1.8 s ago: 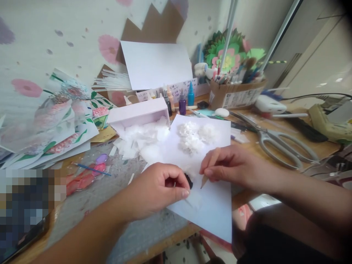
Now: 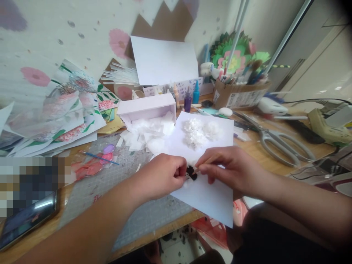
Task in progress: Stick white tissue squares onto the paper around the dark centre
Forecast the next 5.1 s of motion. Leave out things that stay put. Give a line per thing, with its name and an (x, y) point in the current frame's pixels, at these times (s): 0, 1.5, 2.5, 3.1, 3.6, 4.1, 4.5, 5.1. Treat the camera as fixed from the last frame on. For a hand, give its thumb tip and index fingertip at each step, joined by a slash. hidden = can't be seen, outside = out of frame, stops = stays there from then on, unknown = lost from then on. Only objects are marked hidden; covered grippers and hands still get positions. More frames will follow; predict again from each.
thin wooden stick tool: (205, 164) (209, 165) (212, 174) (227, 167) (210, 174) (208, 172) (208, 169) (209, 174)
white tissue square: hidden (157, 145) (192, 183) (203, 181) (193, 186) (190, 185) (190, 185) (189, 207)
left hand: (181, 178)/(182, 181) (156, 134)/(156, 136) (191, 176)/(190, 178) (198, 182)/(196, 182) (192, 177)/(190, 179) (192, 178)/(190, 180) (191, 179)/(190, 181) (184, 195)/(186, 197)
right hand: (200, 170)/(197, 175) (203, 172)/(199, 176) (207, 181)/(201, 183) (224, 172)/(235, 180) (206, 181)/(202, 184) (202, 180)/(196, 182) (203, 175)/(200, 178) (204, 181)/(198, 183)

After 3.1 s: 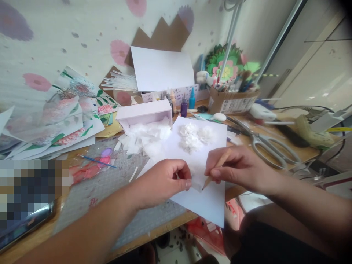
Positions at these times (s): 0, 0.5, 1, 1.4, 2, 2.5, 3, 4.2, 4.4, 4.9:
thin wooden stick tool: (216, 169) (202, 176) (200, 174) (200, 171) (201, 176) (205, 171) (200, 181) (199, 177) (196, 177) (200, 175)
white tissue square: (196, 183) (187, 188) (185, 187) (184, 187) (182, 208) (188, 181) (183, 177) (184, 183) hidden hidden
left hand: (191, 184)/(189, 184) (186, 180)/(185, 182) (186, 180)/(184, 182) (185, 181)/(185, 183) (178, 196)/(180, 198) (188, 175)/(185, 178) (186, 170)/(185, 174) (180, 181)/(183, 184) (180, 182)/(182, 184) (178, 183)/(177, 185)
right hand: (213, 174)/(223, 181) (198, 182)/(194, 185) (194, 182)/(189, 184) (196, 177)/(193, 180) (196, 183)/(192, 185) (198, 179)/(194, 182) (194, 188)/(188, 188) (195, 183)/(187, 186) (193, 182)/(188, 187) (197, 177)/(192, 180)

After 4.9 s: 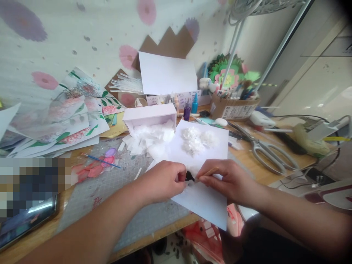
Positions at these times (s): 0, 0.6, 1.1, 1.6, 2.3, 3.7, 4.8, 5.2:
thin wooden stick tool: (205, 177) (204, 181) (205, 181) (207, 182) (212, 179) (212, 178) (213, 182) (213, 183)
white tissue square: hidden hidden (157, 150) (186, 164) (195, 186) hidden hidden hidden
left hand: (182, 184)/(181, 186) (154, 152)/(156, 146) (150, 149)/(151, 152) (187, 159)/(186, 160) (190, 178)/(192, 182) (174, 163)/(173, 166) (156, 153)/(156, 151) (156, 147)/(156, 151)
right hand: (201, 178)/(197, 181) (199, 186)/(195, 191) (200, 186)/(194, 190) (200, 188)/(194, 190) (211, 184)/(206, 185) (207, 183)/(201, 185) (209, 187)/(202, 191) (208, 187)/(202, 191)

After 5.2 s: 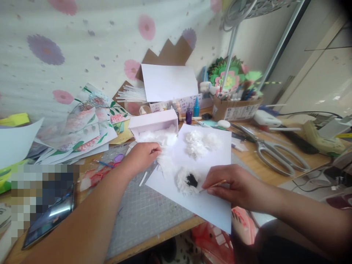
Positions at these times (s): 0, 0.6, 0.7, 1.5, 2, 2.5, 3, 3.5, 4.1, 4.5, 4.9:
thin wooden stick tool: (215, 186) (215, 187) (215, 186) (221, 176) (211, 182) (212, 174) (213, 180) (213, 184) (218, 183) (214, 179) (210, 182)
white tissue square: hidden (160, 156) (161, 155) (201, 184) (197, 190) hidden hidden hidden hidden hidden hidden
white tissue square: hidden hidden hidden hidden hidden hidden hidden (164, 157) (200, 185) (200, 187) hidden
left hand: (159, 152)/(160, 155) (158, 148)/(156, 152) (159, 147)/(157, 151) (196, 178)/(194, 183) (191, 180)/(193, 184) (191, 188)/(194, 194) (154, 152)/(157, 146) (162, 146)/(162, 148) (197, 179)/(198, 186) (194, 179)/(197, 184) (193, 181)/(198, 183)
right hand: (209, 190)/(204, 194) (211, 192)/(204, 195) (211, 192)/(204, 195) (216, 181)/(213, 184) (206, 187)/(199, 189) (207, 179)/(204, 181) (209, 186)/(203, 188) (208, 188)/(202, 191) (214, 189)/(208, 190) (211, 184)/(203, 183) (206, 187)/(199, 188)

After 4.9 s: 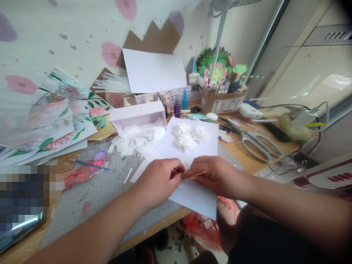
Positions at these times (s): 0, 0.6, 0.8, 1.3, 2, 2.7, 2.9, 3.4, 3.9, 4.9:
thin wooden stick tool: (196, 175) (203, 172) (201, 175) (204, 174) (203, 174) (199, 168) (197, 167) (199, 163) (196, 167) (202, 168)
white tissue square: hidden hidden hidden (149, 153) (185, 177) (186, 176) (184, 170) hidden hidden hidden
left hand: (180, 174)/(185, 176) (151, 152)/(154, 153) (140, 155)/(145, 149) (144, 149)/(145, 152) (185, 170)/(185, 173) (185, 168)/(189, 168) (180, 165)/(186, 164) (180, 169)/(184, 170) (180, 174)/(187, 172) (142, 155)/(149, 149)
right hand: (192, 179)/(186, 181) (197, 178)/(190, 181) (197, 179)/(191, 183) (198, 180)/(191, 183) (199, 181)/(192, 181) (193, 174)/(188, 175) (192, 172)/(188, 175) (195, 164)/(192, 168) (192, 172)/(189, 175) (196, 173)/(190, 176)

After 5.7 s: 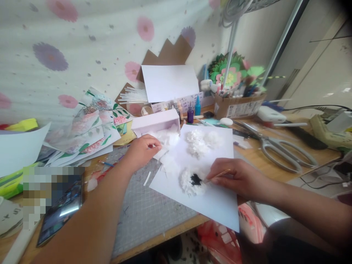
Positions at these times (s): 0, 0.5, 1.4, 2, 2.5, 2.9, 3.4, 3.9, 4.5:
thin wooden stick tool: (219, 175) (219, 175) (219, 174) (214, 168) (217, 166) (216, 165) (211, 168) (215, 164) (215, 155)
white tissue square: (161, 152) (164, 153) (192, 164) (204, 174) (205, 176) hidden hidden hidden hidden
left hand: (161, 147)/(161, 150) (159, 153)/(162, 147) (184, 157)/(184, 159) (197, 174)/(202, 177) (198, 174)/(202, 179) (198, 177)/(200, 183) (194, 173)/(198, 175) (196, 180)/(205, 182) (158, 157)/(164, 152)
right hand: (213, 179)/(208, 183) (214, 179)/(206, 183) (214, 178)/(209, 180) (210, 172)/(204, 173) (210, 171)/(207, 173) (214, 165)/(211, 168) (205, 172)/(205, 177) (212, 163)/(210, 168) (214, 154)/(210, 160)

